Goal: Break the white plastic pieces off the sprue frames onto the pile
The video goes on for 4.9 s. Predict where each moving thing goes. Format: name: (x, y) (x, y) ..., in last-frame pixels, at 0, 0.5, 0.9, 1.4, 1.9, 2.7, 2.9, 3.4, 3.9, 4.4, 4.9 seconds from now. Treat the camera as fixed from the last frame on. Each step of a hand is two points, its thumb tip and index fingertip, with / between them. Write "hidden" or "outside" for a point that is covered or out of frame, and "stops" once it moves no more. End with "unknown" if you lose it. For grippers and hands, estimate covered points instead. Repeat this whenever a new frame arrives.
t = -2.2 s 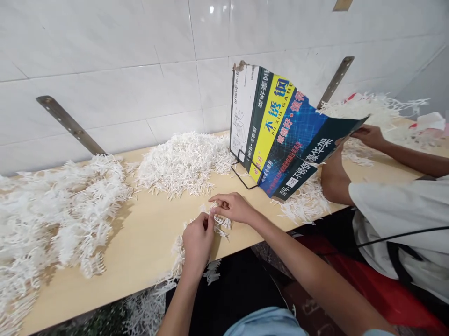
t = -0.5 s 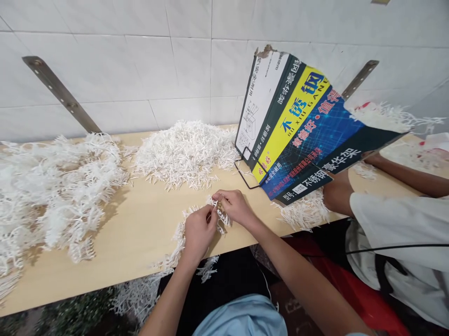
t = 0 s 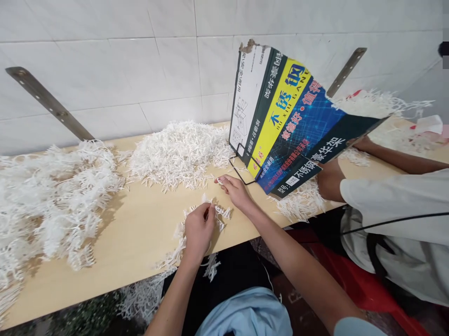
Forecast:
left hand: (212, 204)/(215, 216) (213, 203)/(213, 212) (211, 204)/(208, 216) (214, 204)/(212, 216) (218, 201)/(214, 215) (214, 199)/(215, 211) (212, 200)/(216, 207) (209, 208)/(213, 209) (210, 208)/(215, 212) (212, 204)/(213, 214) (209, 205)/(212, 209)
right hand: (221, 176)/(215, 183) (211, 196)/(197, 195) (211, 196)/(214, 209) (220, 175)/(220, 188) (242, 166)/(231, 162) (276, 222)/(266, 225) (272, 256)/(268, 254) (217, 209)/(207, 198) (214, 189)/(216, 194) (219, 169)/(216, 169) (206, 203)/(203, 201)

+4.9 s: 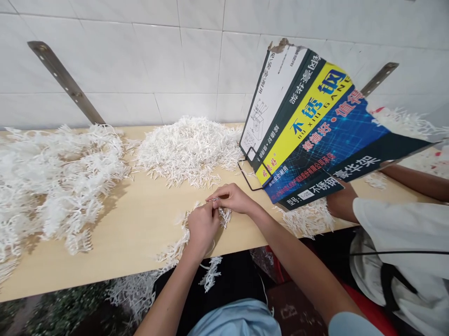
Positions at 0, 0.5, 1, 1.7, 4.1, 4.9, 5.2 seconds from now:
white plastic branched sprue frame: (216, 222) (218, 224) (217, 220) (217, 224) (190, 216) (193, 216) (192, 212)
right hand: (211, 204)/(207, 201) (230, 168)/(223, 174) (216, 182)/(219, 193) (241, 207)/(234, 209) (195, 198)/(194, 195) (215, 175)/(209, 177) (198, 187)/(194, 188)

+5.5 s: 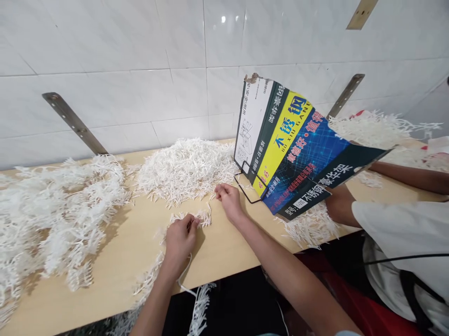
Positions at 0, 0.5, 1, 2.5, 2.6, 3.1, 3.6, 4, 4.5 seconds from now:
left hand: (196, 217)/(195, 227) (198, 215)/(198, 225) (197, 216)/(190, 231) (194, 210)/(197, 216) (193, 209)/(195, 220) (193, 209)/(196, 216) (203, 214)/(201, 219) (191, 209)/(189, 222) (187, 208)/(188, 222)
right hand: (211, 189)/(208, 196) (202, 201)/(205, 209) (210, 189)/(208, 187) (200, 209)/(199, 207) (200, 209)/(201, 205) (193, 218)/(196, 213) (208, 192)/(210, 195) (219, 190)/(215, 184) (207, 200)/(202, 195)

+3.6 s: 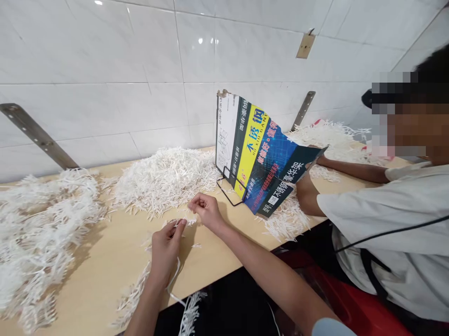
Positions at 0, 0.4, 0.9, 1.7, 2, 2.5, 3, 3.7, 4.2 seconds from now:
white plastic branched sprue frame: (179, 243) (174, 251) (174, 250) (174, 248) (174, 252) (176, 252) (176, 248) (174, 250) (173, 251)
left hand: (185, 222)/(185, 228) (173, 218)/(172, 232) (169, 217)/(170, 232) (169, 222)/(173, 225) (170, 222)/(173, 230) (174, 228)/(175, 238) (170, 221)/(174, 226) (166, 222)/(170, 228) (167, 230)/(171, 234)
right hand: (191, 199)/(193, 202) (202, 196)/(197, 191) (189, 207)/(184, 202) (180, 211)/(173, 199) (173, 224)/(178, 232) (191, 198)/(194, 210) (179, 220)/(172, 213) (173, 228)/(181, 235) (189, 201)/(188, 210)

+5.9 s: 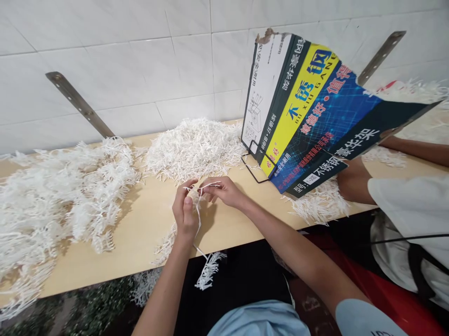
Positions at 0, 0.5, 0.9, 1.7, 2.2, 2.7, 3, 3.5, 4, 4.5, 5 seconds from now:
white plastic branched sprue frame: (198, 217) (199, 210) (192, 224) (192, 218) (197, 213) (200, 214) (203, 215) (203, 216) (202, 214) (200, 217) (196, 215)
left hand: (188, 196)/(195, 183) (205, 199)/(207, 201) (186, 198)/(191, 196) (200, 193)/(201, 189) (197, 190)/(199, 192) (202, 192)/(201, 196) (200, 194)/(199, 198) (199, 198)/(200, 199) (205, 198)/(206, 197) (202, 200)/(202, 199) (206, 191)/(206, 193)
right hand: (202, 189)/(200, 193) (213, 194)/(202, 191) (207, 187)/(202, 186) (205, 189)/(198, 181) (206, 185)/(204, 184) (201, 190)/(204, 193) (206, 183)/(207, 187) (211, 175)/(209, 167) (209, 182)/(210, 188) (221, 168)/(217, 161) (227, 190)/(224, 194)

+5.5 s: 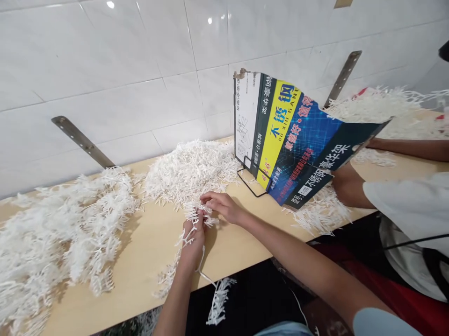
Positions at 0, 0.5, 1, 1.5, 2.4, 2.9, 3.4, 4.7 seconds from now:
white plastic branched sprue frame: (193, 231) (200, 233) (194, 232) (202, 227) (208, 228) (197, 235) (195, 229) (201, 239)
left hand: (201, 212)/(202, 219) (209, 214)/(208, 226) (201, 210)/(204, 226) (206, 211)/(206, 225) (211, 213)/(211, 224) (201, 213)/(207, 224) unknown
right hand: (206, 203)/(200, 201) (201, 207)/(201, 207) (215, 185)/(211, 187) (208, 196)/(208, 200) (211, 194)/(213, 201) (213, 186)/(216, 189) (203, 203)/(203, 206) (208, 194)/(206, 193)

